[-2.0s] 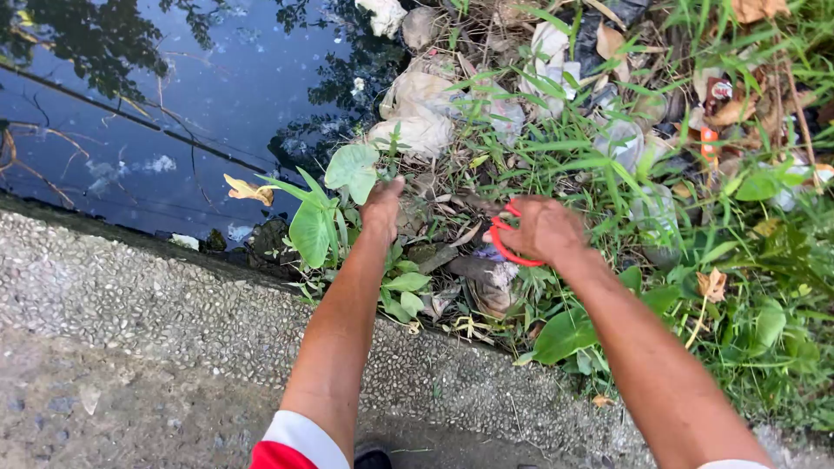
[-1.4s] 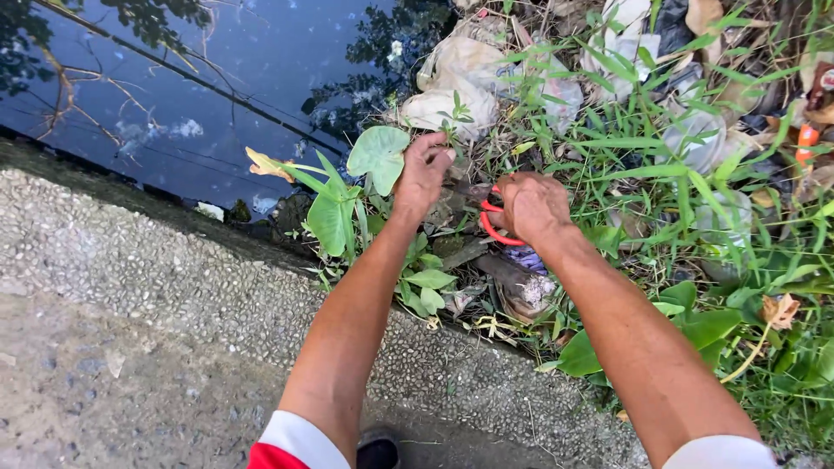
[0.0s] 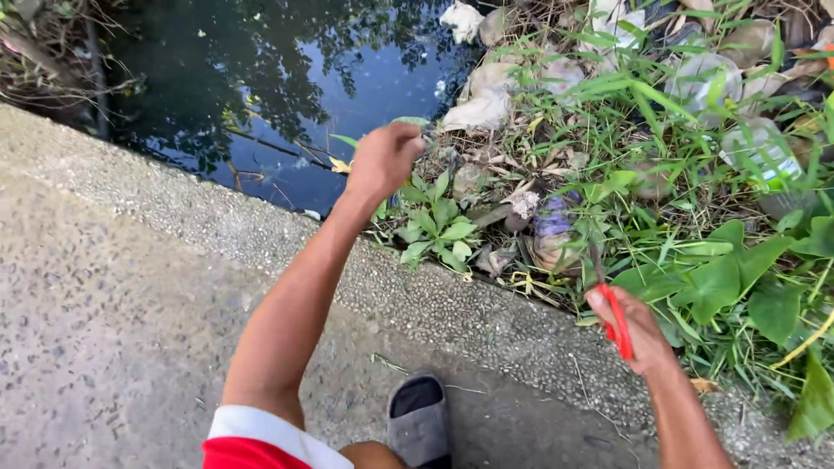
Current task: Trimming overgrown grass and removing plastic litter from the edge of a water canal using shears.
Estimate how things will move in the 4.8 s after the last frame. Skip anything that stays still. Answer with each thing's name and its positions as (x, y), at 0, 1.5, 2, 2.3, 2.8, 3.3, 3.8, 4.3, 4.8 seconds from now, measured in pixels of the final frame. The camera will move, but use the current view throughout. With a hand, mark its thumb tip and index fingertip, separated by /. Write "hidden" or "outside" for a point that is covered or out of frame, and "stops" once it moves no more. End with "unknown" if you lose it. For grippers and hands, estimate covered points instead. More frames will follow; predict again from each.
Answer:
red-handled shears: (607, 300) (434, 233) (421, 232) (457, 263) (506, 300) (454, 280) (412, 226) (405, 221) (422, 224)
left hand: (420, 143)/(416, 133) (370, 149)/(368, 135) (392, 191)/(393, 165) (399, 205)/(400, 196) (463, 216)/(447, 213) (383, 200)/(365, 192) (367, 157)/(362, 153) (369, 168)/(372, 173) (377, 176)/(382, 180)
right hand: (592, 295)/(589, 301) (416, 243)/(452, 221) (416, 237)/(440, 225) (452, 271)/(472, 272) (490, 304)/(517, 312) (440, 287)/(471, 274) (409, 229)/(431, 216) (403, 225)/(423, 206) (413, 229)/(437, 228)

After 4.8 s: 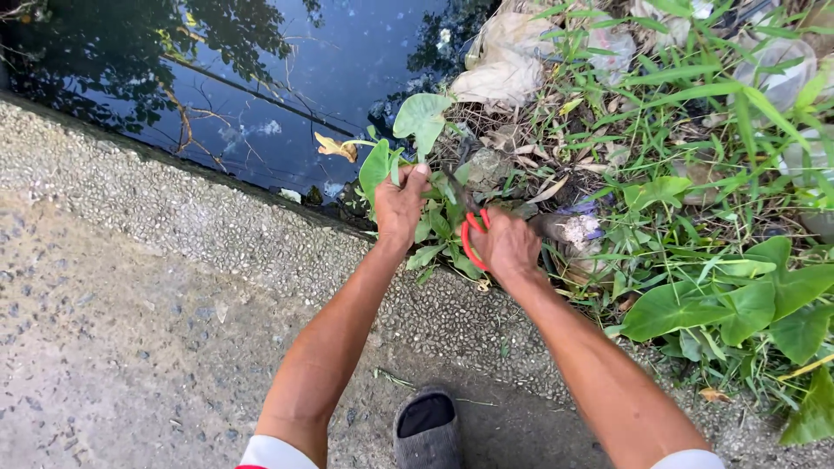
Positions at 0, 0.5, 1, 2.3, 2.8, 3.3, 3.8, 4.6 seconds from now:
red-handled shears: (472, 221) (524, 304) (571, 324) (449, 168) (442, 180) (459, 218) (590, 304) (692, 255)
bunch of taro leaves: (401, 141) (401, 141) (401, 141) (423, 104) (418, 122) (385, 107) (589, 155) (588, 267)
left hand: (422, 168)/(426, 172) (474, 249)/(474, 248) (506, 272)/(501, 264) (409, 131)/(398, 107) (422, 146)/(417, 111) (399, 126)/(399, 118) (600, 194)/(607, 175) (588, 243)/(586, 208)
right hand: (462, 227)/(488, 225) (507, 312)/(535, 313) (553, 333)/(583, 331) (436, 191)/(469, 148) (440, 184)/(458, 156) (438, 229)/(470, 229) (570, 317)/(598, 299) (681, 267)/(711, 252)

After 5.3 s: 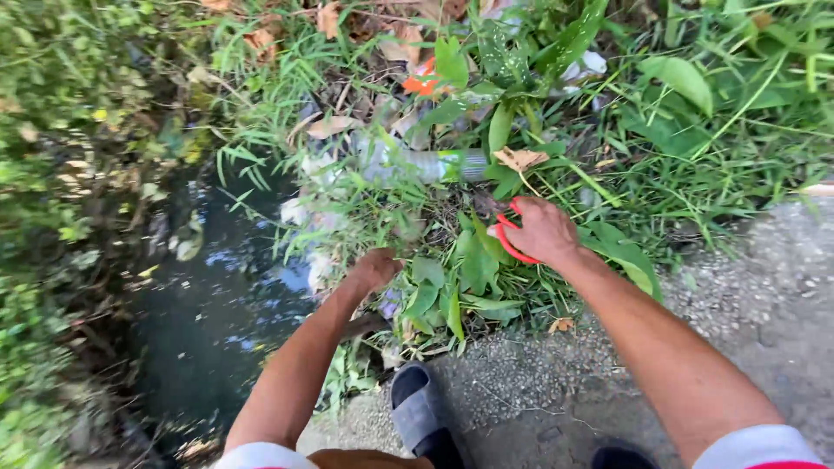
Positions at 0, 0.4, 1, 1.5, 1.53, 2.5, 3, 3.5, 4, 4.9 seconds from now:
red-handled shears: (503, 224) (531, 255) (481, 243) (452, 232) (447, 233) (460, 236) (458, 238) (455, 249) (478, 229) (457, 236)
left hand: (399, 268)/(390, 251) (430, 221)/(389, 197) (413, 226)/(397, 198) (402, 232)/(392, 198) (401, 232)/(393, 198) (421, 240)/(399, 215) (417, 238)/(413, 218) (422, 242)/(419, 217) (389, 251)/(402, 237) (413, 238)/(425, 230)
right hand: (490, 233)/(519, 207) (516, 270)/(550, 256) (479, 268)/(483, 223) (450, 257)/(456, 215) (449, 257)/(453, 216) (458, 260)/(469, 217) (457, 259)/(465, 222) (466, 257)/(467, 243) (479, 242)/(486, 216) (456, 260)/(457, 222)

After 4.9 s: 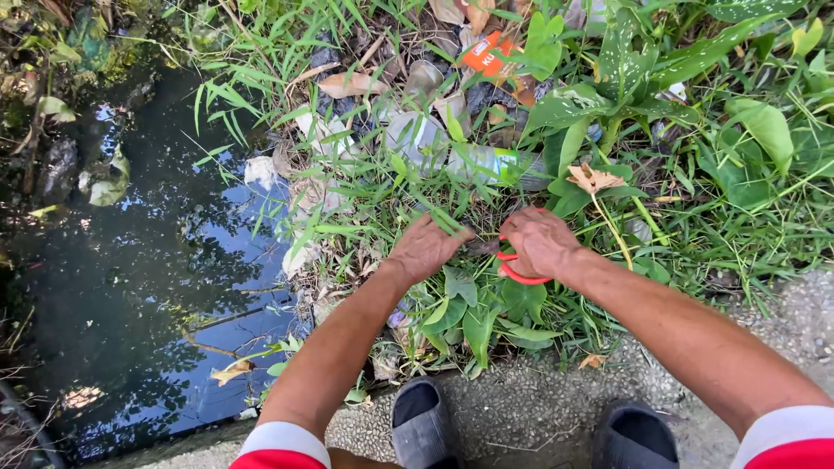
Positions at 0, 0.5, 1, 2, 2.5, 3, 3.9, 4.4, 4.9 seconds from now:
red-handled shears: (504, 248) (536, 254) (531, 276) (549, 232) (491, 230) (461, 232) (491, 235) (485, 254) (454, 265)
tuft of grass blades: (443, 219) (452, 236) (478, 359) hidden hidden hidden hidden hidden hidden
left hand: (453, 243)/(467, 236) (447, 272)/(479, 264) (472, 342)/(484, 340) (440, 222)/(411, 189) (419, 203)/(416, 195) (420, 214)/(410, 179) (426, 233)/(416, 195) (433, 225)/(431, 189) (397, 201)/(396, 199)
right hand: (502, 275)/(505, 232) (534, 274)/(550, 254) (520, 298)/(545, 286) (541, 263)/(568, 241) (485, 257)/(503, 215) (456, 249)/(474, 213) (478, 258)/(503, 220) (474, 278)/(503, 240) (447, 281)/(473, 245)

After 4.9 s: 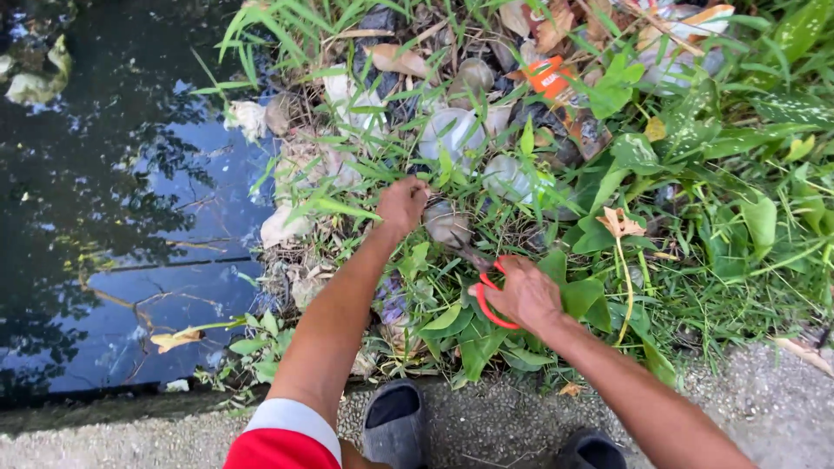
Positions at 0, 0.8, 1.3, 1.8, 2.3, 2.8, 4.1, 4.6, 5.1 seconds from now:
red-handled shears: (483, 275) (449, 253) (557, 282) (580, 251) (580, 246) (555, 239) (556, 234) (540, 234) (577, 233)
left hand: (428, 194)/(426, 192) (425, 201)/(423, 200) (454, 248)/(460, 239) (531, 211)/(508, 156) (512, 197)/(494, 167) (515, 204)/(493, 142) (477, 193)/(474, 167) (490, 201)/(479, 163) (494, 219)/(473, 173)
right hand: (474, 291)/(505, 258) (446, 256)/(463, 243) (548, 310)/(568, 263) (565, 274)/(595, 234) (567, 262)/(599, 228) (542, 263)/(567, 220) (548, 251)/(574, 221) (529, 261)/(550, 217) (563, 258)/(592, 217)

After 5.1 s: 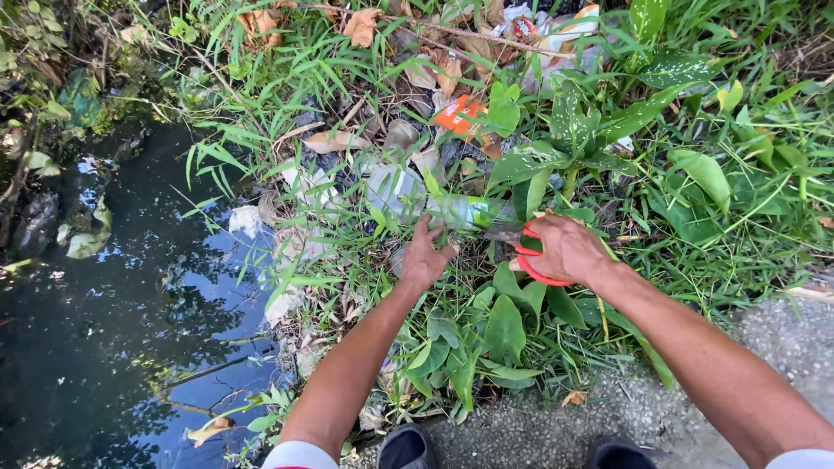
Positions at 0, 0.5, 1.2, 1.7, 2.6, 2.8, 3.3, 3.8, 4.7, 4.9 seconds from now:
red-handled shears: (523, 244) (505, 255) (507, 254) (493, 269) (520, 264) (503, 268) (496, 267) (494, 276) (508, 253) (504, 262)
left hand: (454, 249)/(424, 213) (456, 259)/(452, 250) (428, 255)/(428, 251) (436, 262)/(436, 257) (439, 268)/(431, 249) (441, 262)/(434, 242) (445, 258)/(448, 245) (446, 258)/(449, 254) (446, 226)/(417, 200) (450, 211)/(436, 194)
right hand: (516, 269)/(533, 225) (497, 280)/(509, 242) (504, 277)/(513, 233) (503, 277)/(508, 262) (508, 268)/(537, 251) (489, 279)/(517, 252) (490, 284)/(512, 251) (490, 287)/(507, 258) (501, 266)/(520, 228) (500, 274)/(517, 240)

